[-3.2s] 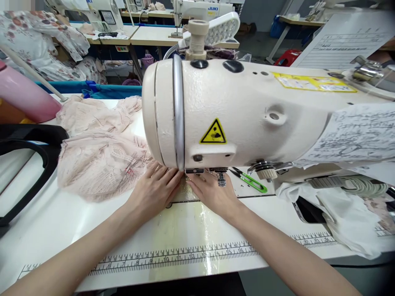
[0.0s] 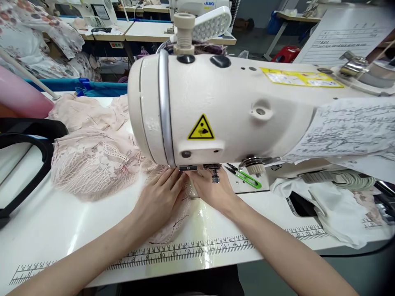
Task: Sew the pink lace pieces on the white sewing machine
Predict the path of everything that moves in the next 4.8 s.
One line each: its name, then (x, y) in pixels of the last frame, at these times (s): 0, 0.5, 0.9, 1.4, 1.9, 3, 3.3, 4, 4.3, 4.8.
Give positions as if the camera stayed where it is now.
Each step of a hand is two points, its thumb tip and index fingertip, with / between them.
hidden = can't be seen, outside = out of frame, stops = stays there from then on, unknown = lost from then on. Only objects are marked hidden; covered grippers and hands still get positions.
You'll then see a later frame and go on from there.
pink lace piece: (173, 210) (174, 209) (174, 207) (167, 193) (163, 193) (163, 189) (163, 192) (166, 182) (168, 181) (168, 179)
left hand: (183, 189)/(186, 174) (182, 186)/(186, 173) (182, 186)/(185, 172) (175, 233)/(176, 227) (150, 236)/(164, 227) (177, 220)/(174, 220) (178, 229)/(173, 227) (170, 201)/(176, 199) (171, 198)/(178, 199) (173, 199)/(180, 193)
right hand: (196, 175)/(183, 168) (196, 177)/(184, 170) (198, 174)/(185, 169) (192, 190)/(188, 199) (190, 203)/(190, 202) (193, 190)/(189, 198) (194, 190)/(190, 198) (191, 191)/(190, 200) (188, 195)/(186, 198) (188, 195)/(186, 198)

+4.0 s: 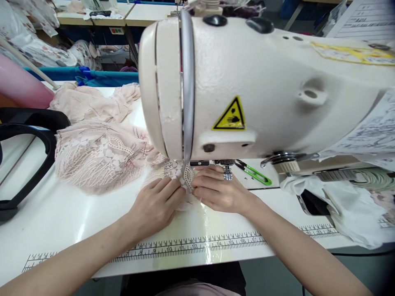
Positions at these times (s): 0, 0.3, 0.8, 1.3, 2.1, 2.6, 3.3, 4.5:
pink lace piece: (173, 177) (175, 176) (175, 174) (175, 173) (174, 170) (174, 169) (170, 168) (177, 172)
left hand: (178, 196)/(183, 195) (179, 193)/(186, 194) (180, 194)/(187, 188) (176, 192)/(185, 183) (181, 187)/(192, 175) (181, 190)/(187, 183) (175, 183)/(182, 174) (182, 186)/(193, 176)
right hand: (199, 187)/(198, 196) (196, 190)/(194, 194) (196, 191)/(193, 194) (195, 189)/(191, 192) (197, 181)/(197, 180) (194, 182)/(189, 187) (194, 178)/(188, 182) (204, 172)/(194, 165)

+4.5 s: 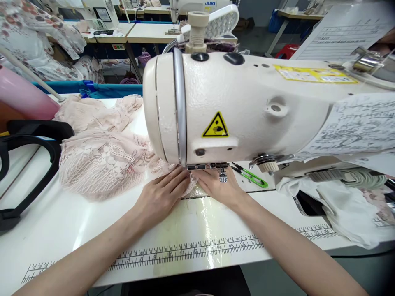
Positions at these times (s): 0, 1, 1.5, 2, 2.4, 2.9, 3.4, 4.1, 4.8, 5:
pink lace piece: (176, 177) (175, 174) (174, 172) (175, 174) (176, 174) (177, 176) (182, 178) (176, 174) (171, 172) (170, 169)
left hand: (181, 190)/(192, 180) (174, 187)/(186, 177) (168, 185)/(182, 176) (179, 186)/(184, 173) (181, 187)/(186, 172) (181, 186)/(188, 172) (176, 186)/(189, 175) (177, 185)/(183, 174) (177, 186)/(177, 172) (178, 186)/(177, 174)
right hand: (202, 177)/(193, 170) (191, 184)/(187, 187) (190, 182)/(186, 188) (193, 181)/(188, 186) (196, 178)/(191, 177) (197, 178)/(191, 174) (199, 176)/(190, 175) (193, 180)/(185, 185) (185, 185)/(179, 185) (185, 184)/(178, 184)

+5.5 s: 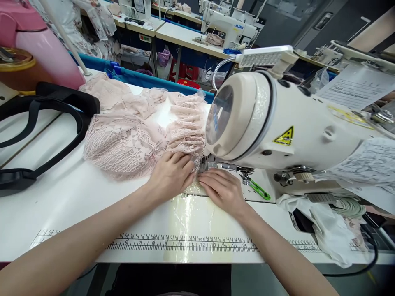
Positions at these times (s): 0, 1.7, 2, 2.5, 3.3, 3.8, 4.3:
pink lace piece: (191, 163) (163, 151) (176, 149) (177, 158) (178, 158) (177, 159) (139, 233)
chain of stitched pink lace pieces: (188, 123) (188, 123) (188, 123) (188, 123) (188, 123) (188, 123) (189, 150)
green thread snips: (258, 189) (237, 175) (244, 178) (195, 176) (191, 173) (194, 172) (191, 192)
left hand: (195, 171)/(191, 168) (182, 159)/(187, 156) (183, 164)/(191, 152) (178, 174)/(190, 151) (178, 178)/(187, 156) (176, 180)/(189, 156) (146, 263)/(172, 255)
right hand: (203, 182)/(198, 180) (250, 183)/(242, 176) (264, 194)/(252, 181) (210, 187)/(200, 173) (207, 186)/(194, 172) (205, 183)/(198, 170) (190, 205)/(184, 188)

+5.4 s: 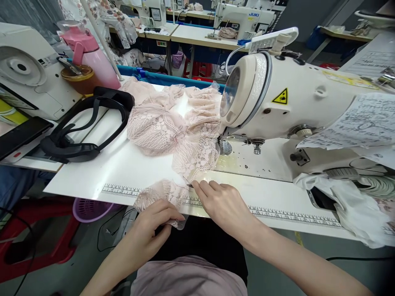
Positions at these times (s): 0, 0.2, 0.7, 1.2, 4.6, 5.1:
pink lace piece: (162, 197) (162, 198) (171, 217) (212, 256) hidden hidden
chain of stitched pink lace pieces: (201, 132) (201, 132) (201, 132) (201, 132) (203, 89) hidden
green thread snips: (193, 186) (192, 187) (221, 185) (249, 246) hidden hidden
left hand: (168, 220)/(184, 223) (167, 222)/(183, 223) (168, 238)/(180, 248) (189, 226)/(196, 229) (201, 94)/(201, 90) (162, 98)/(161, 90)
right hand: (213, 193)/(200, 191) (212, 192)/(199, 191) (218, 190)/(212, 182) (226, 244)/(221, 249) unknown

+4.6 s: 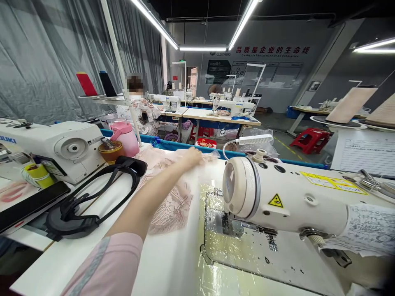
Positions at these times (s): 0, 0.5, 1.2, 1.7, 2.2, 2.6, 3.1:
left hand: (205, 162)/(205, 158) (171, 164)/(171, 157) (203, 234)/(196, 216) outside outside outside outside

